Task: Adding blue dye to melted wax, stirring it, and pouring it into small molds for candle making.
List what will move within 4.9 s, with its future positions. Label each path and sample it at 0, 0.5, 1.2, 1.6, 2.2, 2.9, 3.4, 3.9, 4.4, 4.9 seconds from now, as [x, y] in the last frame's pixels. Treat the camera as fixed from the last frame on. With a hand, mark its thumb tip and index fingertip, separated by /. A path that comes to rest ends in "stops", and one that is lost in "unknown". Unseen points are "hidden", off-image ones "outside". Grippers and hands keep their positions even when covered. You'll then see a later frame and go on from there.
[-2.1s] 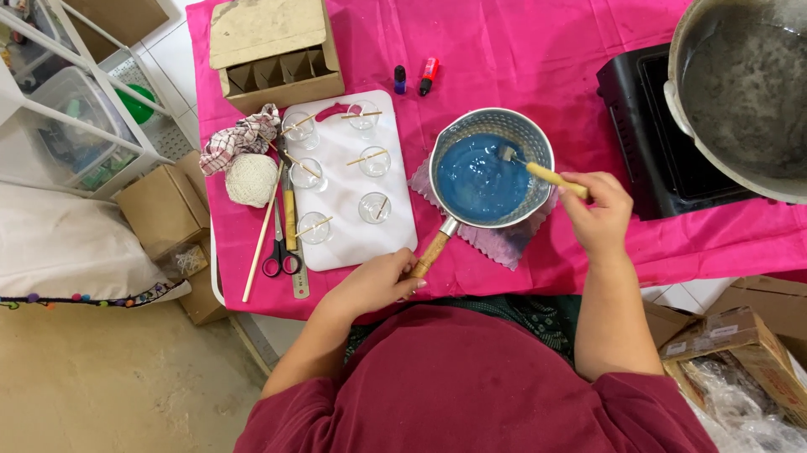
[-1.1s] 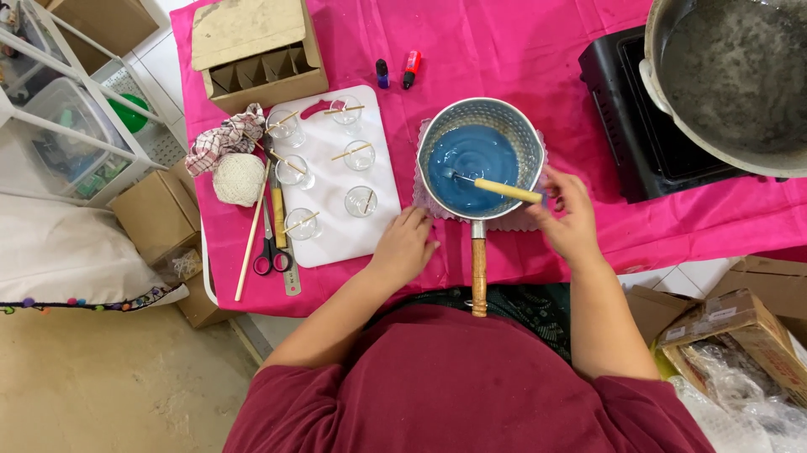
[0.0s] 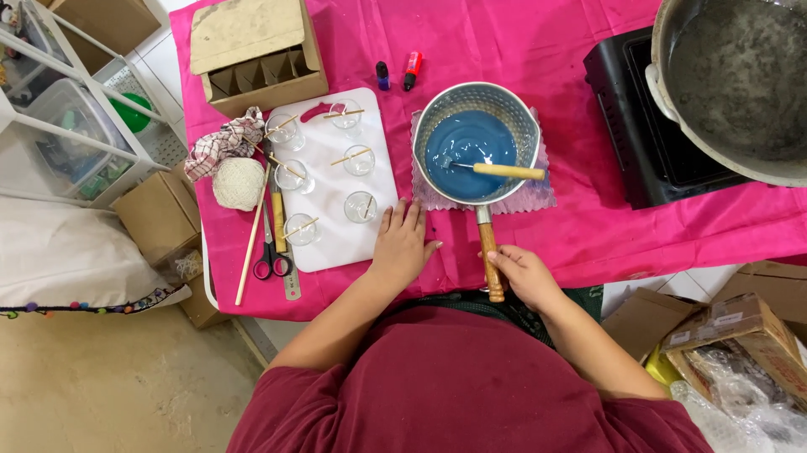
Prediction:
metal saucepan with wooden handle: [477, 146] [468, 126] [469, 126] [472, 127] [473, 127] [500, 124] [533, 117] [549, 113] stops
spoon with wooden handle: [494, 169] [494, 169] [475, 146] [505, 135] [519, 147] [584, 135] stops
left hand: [439, 245]/[422, 212] [443, 232]/[429, 203] [483, 262]/[483, 248] [477, 263]/[479, 250] [470, 264]/[473, 254] [497, 264]/[502, 254] [543, 251]/[541, 246] [559, 253]/[549, 248] [399, 259]/[407, 252] [318, 275]/[303, 260]
right hand: [492, 254]/[488, 262] [479, 233]/[474, 240] [480, 158]/[487, 145] [520, 151]/[524, 139] [539, 151]/[542, 141] [532, 187]/[533, 192] [531, 215]/[530, 220] [551, 211]/[548, 215] [476, 224]/[496, 191] [402, 214]/[414, 185]

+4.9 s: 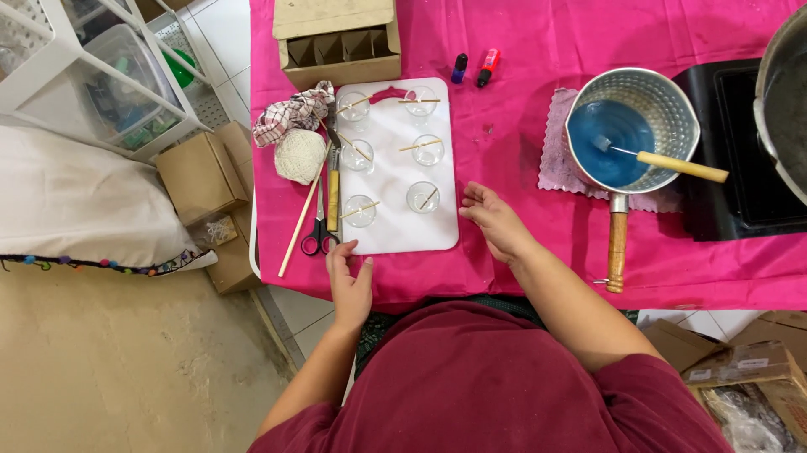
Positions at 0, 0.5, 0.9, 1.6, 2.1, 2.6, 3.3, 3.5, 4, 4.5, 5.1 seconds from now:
white cutting board with glass molds: [396, 166] [396, 166] [395, 165] [393, 164] [396, 172] [411, 178] [463, 177] [468, 175] stops
short wooden wick stick: [358, 151] [358, 151] [358, 151] [358, 151] [358, 151] [358, 151] [358, 151] [358, 151] [358, 151] [358, 151] [433, 164]
left hand: [367, 261]/[355, 244] [361, 259]/[340, 231] [359, 256]/[338, 227] [356, 251]/[340, 228] [356, 257]/[341, 225] [368, 264]/[352, 229] [410, 257]/[399, 220] [418, 257]/[406, 219] [424, 257]/[410, 219] [412, 250]/[401, 215] [431, 153]/[427, 145]
right hand: [459, 212]/[471, 185] [461, 210]/[459, 193] [458, 202]/[456, 195] [453, 201]/[458, 199] [452, 217]/[457, 204] [465, 222]/[470, 208] [511, 224]/[516, 212] [520, 221]/[526, 208] [522, 220]/[531, 206] [544, 170]/[545, 162] [479, 171]/[477, 163]

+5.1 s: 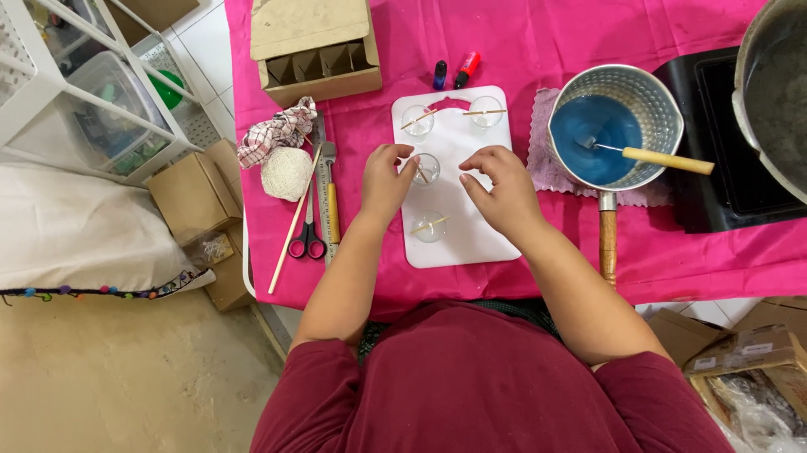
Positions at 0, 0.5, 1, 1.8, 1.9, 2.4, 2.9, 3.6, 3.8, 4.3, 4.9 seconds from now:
short wooden wick stick: [479, 155] [479, 155] [479, 155] [479, 155] [479, 155] [486, 156] [495, 161] stops
left hand: [416, 160]/[411, 153] [404, 152]/[404, 155] [406, 166]/[400, 171] [394, 164]/[388, 162] [390, 165]/[384, 164] [383, 179]/[380, 180] [389, 184]/[385, 183] [395, 220]/[393, 212] stops
right hand: [464, 176]/[461, 169] [437, 174]/[435, 158] [438, 166]/[438, 165] [467, 135]/[463, 123] [501, 110]/[499, 101] [504, 161]/[502, 150] [512, 161]/[509, 152] [507, 194]/[503, 187] [513, 203]/[508, 194] [519, 191]/[517, 186] [515, 191]/[513, 189]

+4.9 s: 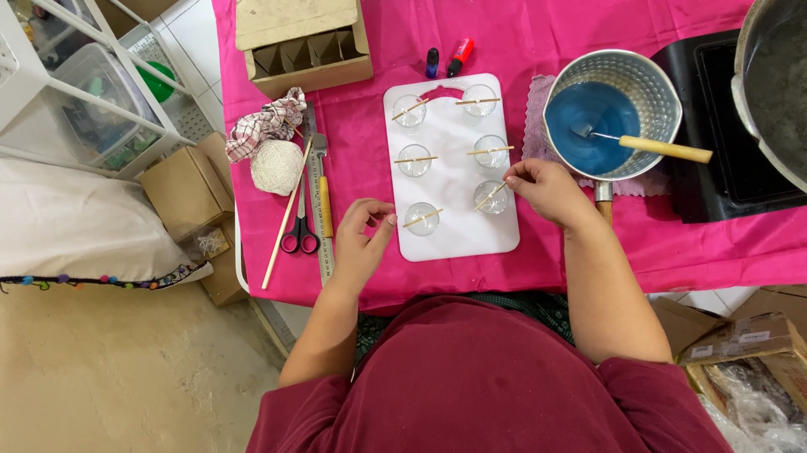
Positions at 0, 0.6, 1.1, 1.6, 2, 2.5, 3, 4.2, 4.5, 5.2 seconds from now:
spoon with wooden handle: [642, 143] [642, 143] [642, 143] [642, 143] [642, 143] [646, 142] [626, 148] [633, 145] [606, 165] [637, 158]
left hand: [392, 216]/[391, 209] [410, 214]/[409, 209] [463, 213]/[461, 210] [474, 207]/[472, 202] [481, 202]/[478, 197] [498, 218]/[504, 205] [509, 226]/[516, 216] [522, 235]/[532, 229] [524, 236]/[533, 229] [556, 230]/[565, 219]
right hand: [510, 181]/[508, 180] [522, 177]/[522, 169] [557, 189]/[557, 184] [516, 193]/[508, 186] [530, 186]/[524, 178] [665, 189]/[683, 152] [657, 184]/[674, 164] [649, 178]/[660, 162] [624, 190]/[633, 174] [652, 184]/[661, 172]

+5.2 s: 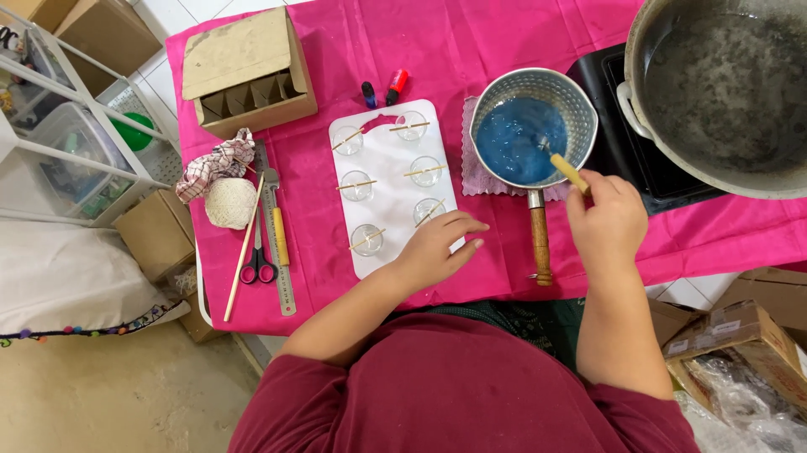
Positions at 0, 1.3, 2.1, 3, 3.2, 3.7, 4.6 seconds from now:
spoon with wooden handle: [562, 165] [557, 144] [524, 176] [537, 171] [550, 151] [542, 160] [526, 166]
left hand: [480, 239]/[487, 228] [524, 269]/[523, 259] [526, 270]/[526, 258] [529, 246]/[527, 242] [529, 228]/[530, 234] [521, 258]/[509, 263] [535, 196]/[538, 207]
right hand: [576, 188]/[581, 176] [567, 176]/[571, 161] [536, 193]/[539, 182] [550, 192]/[555, 179] [561, 179]/[569, 167] [560, 192]/[568, 178] [530, 204]/[527, 205]

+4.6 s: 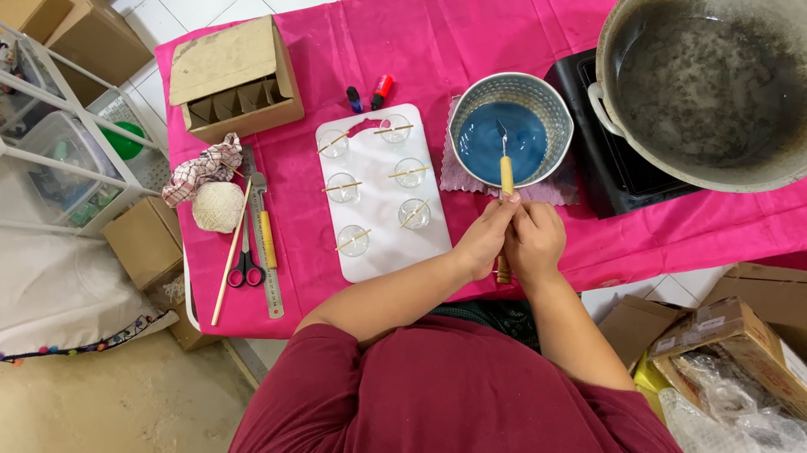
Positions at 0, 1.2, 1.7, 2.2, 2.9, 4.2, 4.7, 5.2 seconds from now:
spoon with wooden handle: [506, 166] [478, 141] [301, 198] [274, 210] [272, 217] [275, 223] stops
left hand: [516, 195]/[520, 207] [462, 202]/[482, 203] [310, 257]/[315, 244] [279, 262]/[273, 251] [287, 266]/[271, 248] [497, 265]/[483, 235] [519, 236]/[488, 227] [522, 234]/[511, 237]
right hand: [510, 203]/[508, 204] [460, 225]/[463, 209] [329, 298]/[311, 253] [300, 299]/[281, 256] [309, 294]/[286, 249] [517, 235]/[516, 231] [502, 232]/[493, 239] [498, 231]/[490, 239]

